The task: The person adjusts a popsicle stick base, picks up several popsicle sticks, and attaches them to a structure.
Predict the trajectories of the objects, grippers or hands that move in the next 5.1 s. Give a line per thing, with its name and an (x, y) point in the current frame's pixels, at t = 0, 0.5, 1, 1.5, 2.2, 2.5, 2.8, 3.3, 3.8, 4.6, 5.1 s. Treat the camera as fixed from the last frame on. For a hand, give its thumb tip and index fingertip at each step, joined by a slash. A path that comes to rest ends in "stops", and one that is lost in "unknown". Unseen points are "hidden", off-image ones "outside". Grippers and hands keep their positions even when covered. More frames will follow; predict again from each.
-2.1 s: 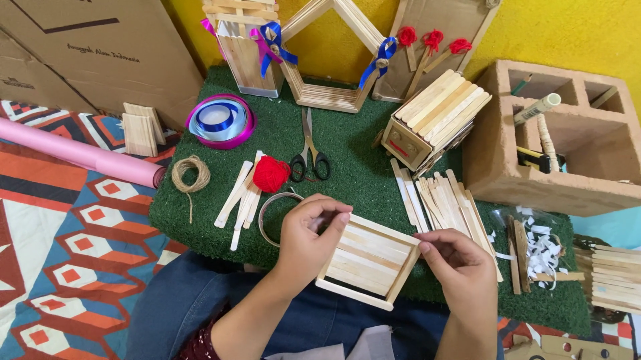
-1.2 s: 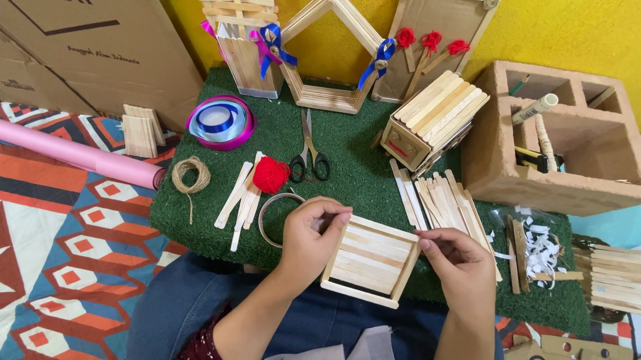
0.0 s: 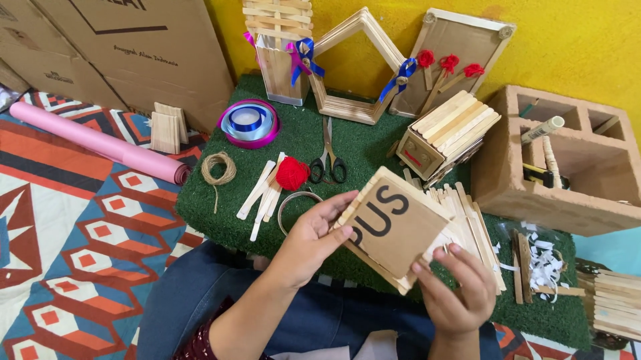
square popsicle stick base with cardboard backing: (394, 228) (392, 212) (381, 233) (377, 234) (377, 234) (375, 235) (362, 235) stops
popsicle stick: (256, 189) (256, 189) (256, 189) (256, 189) (275, 182) (337, 210) (316, 187) (388, 261) (406, 251) (391, 266) (394, 267)
left hand: (353, 230)/(358, 194) (356, 224)/(353, 189) (341, 226)/(350, 221) (250, 190)/(243, 187) (262, 204)/(266, 200) (320, 225)/(322, 224) (299, 208)/(304, 203) (365, 260)/(370, 255) (374, 257)/(371, 253) (387, 271)/(391, 272) (385, 275)/(389, 274)
right hand: (416, 261)/(421, 262) (426, 248)/(435, 222) (422, 251)/(420, 232) (437, 249)/(438, 242) (451, 249)/(446, 244) (404, 256)/(410, 246) (385, 262)/(388, 248) (410, 265)/(411, 250) (428, 254)/(438, 246) (399, 270)/(397, 267) (399, 273)/(400, 270)

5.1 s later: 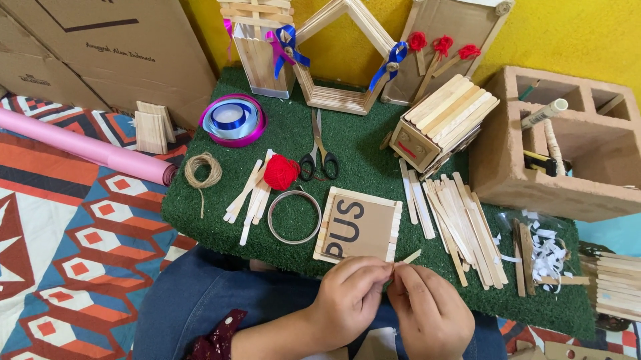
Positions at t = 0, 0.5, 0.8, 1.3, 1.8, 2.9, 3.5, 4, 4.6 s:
left hand: (383, 275)/(387, 273) (383, 277)/(390, 278) (382, 280)/(389, 281) (380, 280)/(390, 279) (383, 276)/(386, 276) (378, 284)/(391, 280) (386, 275)/(388, 272) (391, 286)/(394, 289) (390, 277)/(388, 280)

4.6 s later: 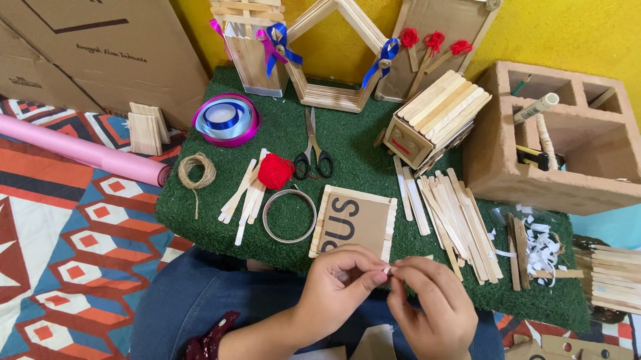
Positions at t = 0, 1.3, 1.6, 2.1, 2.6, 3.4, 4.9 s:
popsicle stick: (390, 269) (400, 263) (394, 263) (392, 247) (368, 220) (369, 222) (351, 252)
left hand: (385, 273)/(383, 276) (388, 281)/(391, 285) (385, 276)/(384, 281) (358, 253)/(359, 258) (324, 225)/(330, 228) (325, 223)/(332, 225) (371, 254)/(372, 257)
right hand: (399, 274)/(396, 271) (393, 280)/(395, 273) (391, 273)/(392, 269) (497, 254)/(488, 246) (570, 273)/(559, 254) (554, 255)/(553, 251) (377, 261)/(381, 255)

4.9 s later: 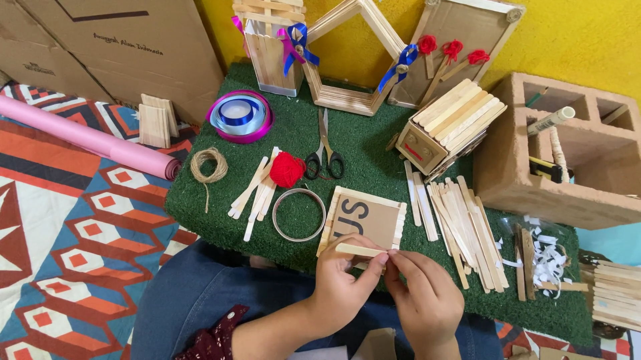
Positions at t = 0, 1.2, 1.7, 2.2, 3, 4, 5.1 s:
popsicle stick: (363, 251) (368, 258) (369, 260) (370, 269) (368, 265) stops

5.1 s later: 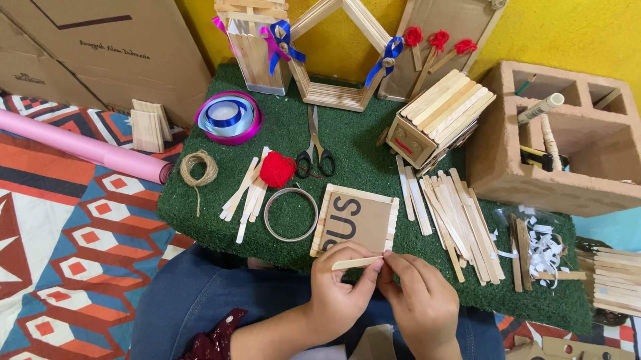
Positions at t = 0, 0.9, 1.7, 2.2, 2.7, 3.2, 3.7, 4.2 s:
popsicle stick: (359, 262) (363, 266) (360, 261) (354, 258) (319, 209) (365, 241) (353, 260) (354, 253)
left hand: (378, 258)/(377, 262) (382, 258)/(377, 265) (383, 255)/(382, 258) (382, 257)/(384, 260) (332, 227)/(335, 225) (335, 228)/(343, 224) (330, 252)/(335, 247) (328, 257)/(318, 237)
right hand: (380, 265)/(386, 257) (384, 258)/(390, 256) (388, 257)/(391, 254) (400, 259)/(397, 260) (574, 256)/(570, 264) (576, 265)/(570, 250) (386, 279)/(390, 259) (397, 268)/(396, 260)

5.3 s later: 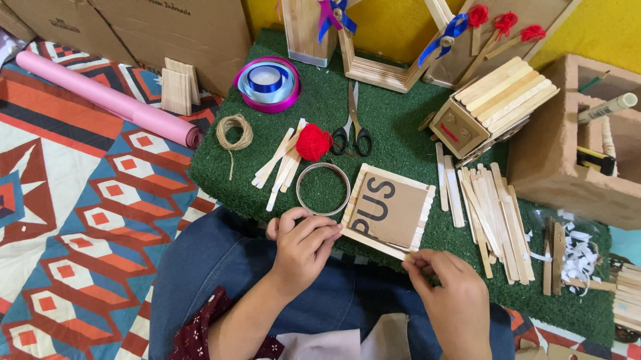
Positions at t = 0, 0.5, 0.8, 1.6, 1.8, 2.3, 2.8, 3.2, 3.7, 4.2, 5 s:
popsicle stick: (275, 158) (275, 158) (275, 158) (275, 158) (275, 158) (275, 158) (275, 158) (275, 158) (267, 159) (261, 152) (376, 248)
left hand: (337, 227)/(339, 230) (339, 227)/(339, 230) (336, 228)/(339, 228) (340, 229)/(343, 228) (332, 229)/(349, 231) (341, 234)/(342, 225) (334, 240)/(341, 226) (263, 180)/(255, 164) (255, 176)/(257, 163) (239, 174)/(246, 169) (336, 240)/(340, 226)
right hand: (409, 265)/(412, 261) (409, 263)/(414, 259) (411, 262)/(414, 259) (409, 266)/(412, 256) (411, 262)/(411, 257) (414, 259)/(416, 250) (417, 256)/(418, 251) (484, 242)/(482, 244) (473, 241)/(468, 242) (468, 242)/(464, 242) (408, 264)/(415, 245)

